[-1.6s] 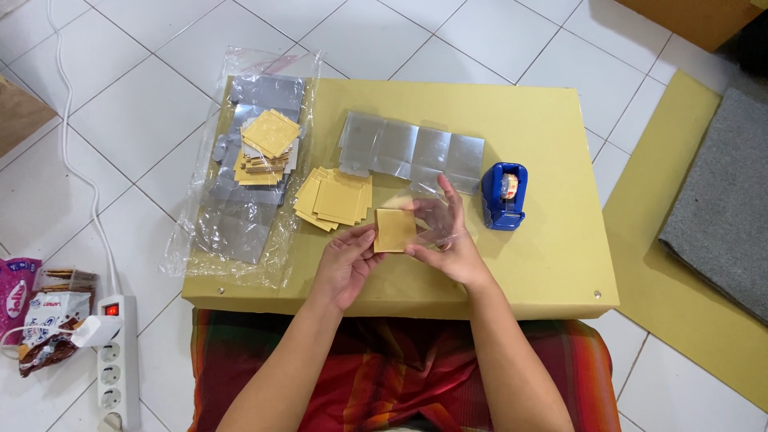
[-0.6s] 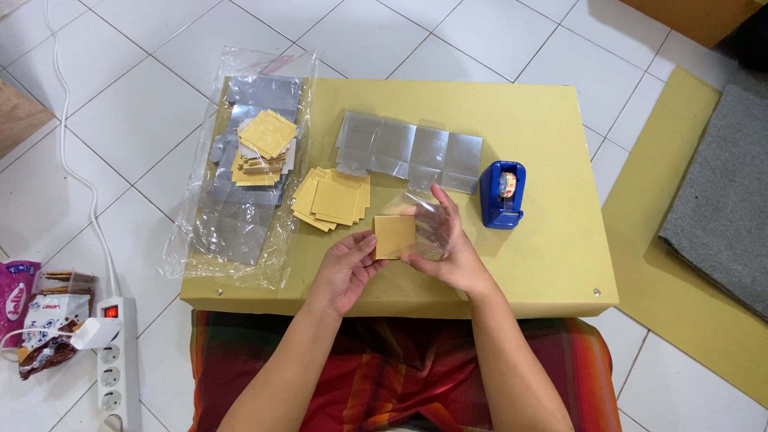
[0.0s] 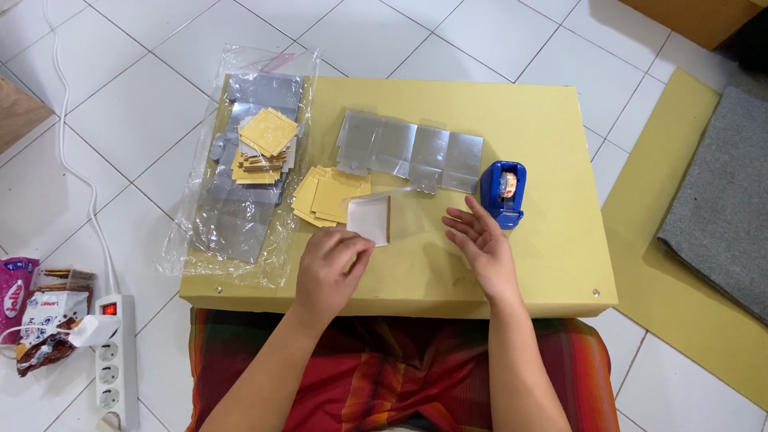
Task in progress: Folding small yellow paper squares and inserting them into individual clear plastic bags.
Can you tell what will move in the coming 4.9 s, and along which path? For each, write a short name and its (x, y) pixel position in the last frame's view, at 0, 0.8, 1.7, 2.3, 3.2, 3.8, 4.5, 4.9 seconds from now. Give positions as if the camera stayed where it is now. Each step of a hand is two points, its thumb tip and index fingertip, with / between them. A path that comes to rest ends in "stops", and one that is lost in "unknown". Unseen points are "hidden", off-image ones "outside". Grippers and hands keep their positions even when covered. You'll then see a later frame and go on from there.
folded yellow card tray with white inside: (368, 220) (404, 231) (410, 230) (409, 228) (418, 227) (418, 228) (420, 225) (431, 228)
clear plastic folding box: (384, 215) (407, 219) (412, 223) (412, 221) (420, 220) (420, 220) (422, 216) (432, 219)
left hand: (370, 248)/(371, 246) (399, 254)/(402, 259) (395, 251)/(395, 253) (399, 254)/(397, 252) (412, 251)/(412, 253) (414, 252)/(416, 253) (411, 247)/(414, 249) (419, 254)/(425, 255)
right hand: (457, 240)/(468, 198) (416, 256)/(446, 223) (429, 253)/(430, 255) (429, 250)/(433, 252) (437, 254)/(433, 253) (438, 254)/(435, 254) (510, 219)/(505, 216) (508, 207)/(507, 210)

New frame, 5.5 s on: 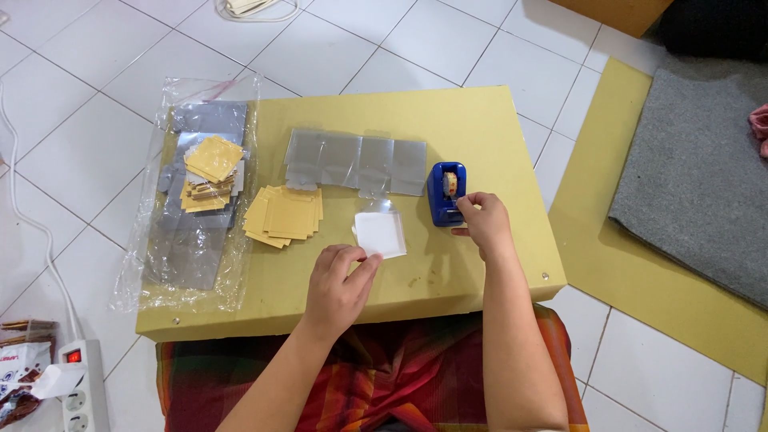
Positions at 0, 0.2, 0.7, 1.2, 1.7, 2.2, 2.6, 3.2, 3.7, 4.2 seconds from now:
piece of clear tape: (456, 204) (457, 207) (457, 213) (456, 213) (457, 216) (383, 254) (374, 251) hidden hidden hidden
left hand: (373, 261)/(377, 260) (374, 261)/(378, 260) (374, 261)/(377, 260) (371, 260)/(373, 258) (366, 254)/(370, 255) (370, 254)/(369, 257) (366, 254)/(366, 255) stops
right hand: (459, 201)/(457, 207) (464, 203)/(460, 208) (460, 218)/(458, 221) (459, 220)/(459, 223) (461, 223)/(463, 226) (389, 259)/(394, 260) (380, 249)/(391, 253) (377, 244)/(390, 249) (379, 244)/(389, 246) (381, 244)/(381, 243)

